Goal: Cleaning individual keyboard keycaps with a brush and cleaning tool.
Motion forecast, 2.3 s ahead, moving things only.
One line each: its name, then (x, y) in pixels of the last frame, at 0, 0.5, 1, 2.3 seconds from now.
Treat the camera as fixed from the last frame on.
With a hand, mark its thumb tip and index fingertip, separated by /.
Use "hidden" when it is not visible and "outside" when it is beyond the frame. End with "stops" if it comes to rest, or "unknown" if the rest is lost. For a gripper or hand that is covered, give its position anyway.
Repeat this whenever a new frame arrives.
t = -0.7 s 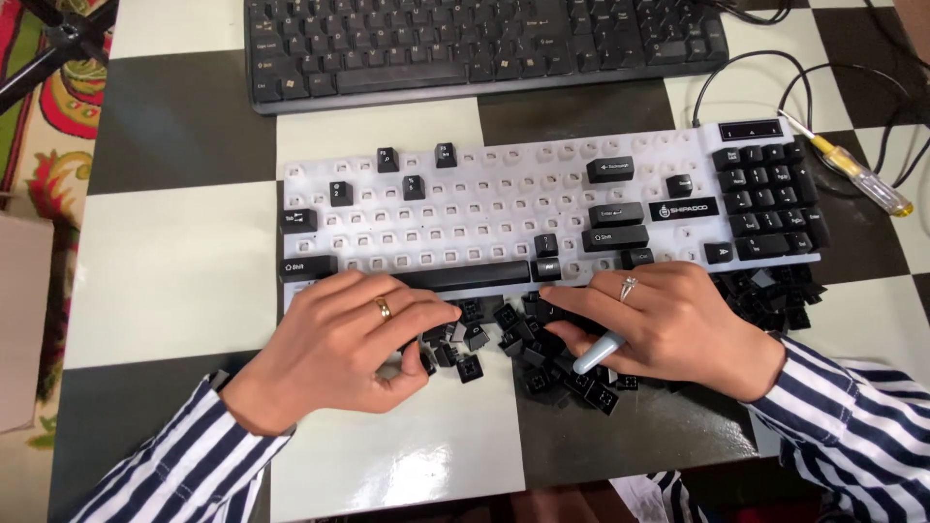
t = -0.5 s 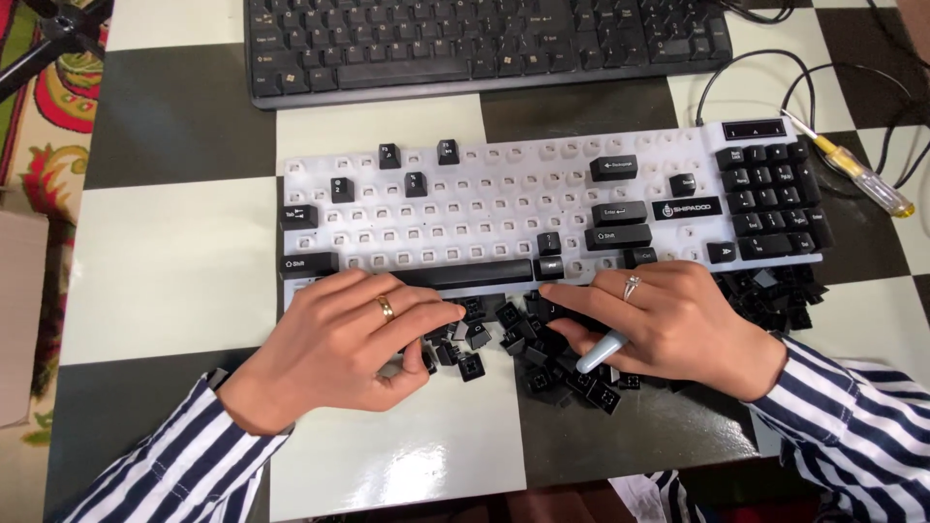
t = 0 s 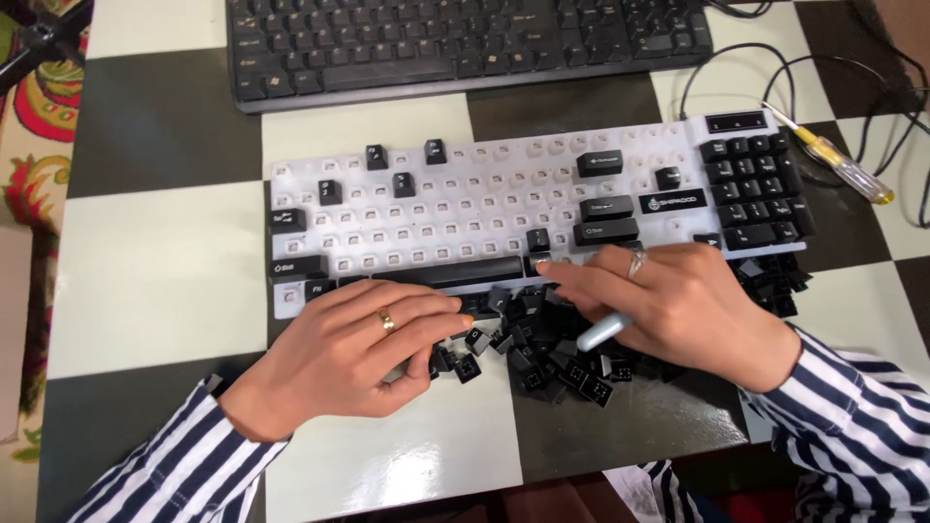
light blue cleaning brush: (604, 331) (564, 321) (598, 292) (592, 418)
left hand: (421, 342)/(459, 320) (486, 375)/(504, 366) (524, 365)/(532, 344) (515, 365)/(522, 328)
right hand: (592, 299)/(550, 260) (578, 326)/(537, 287) (580, 309)/(564, 277) (545, 471)/(545, 410)

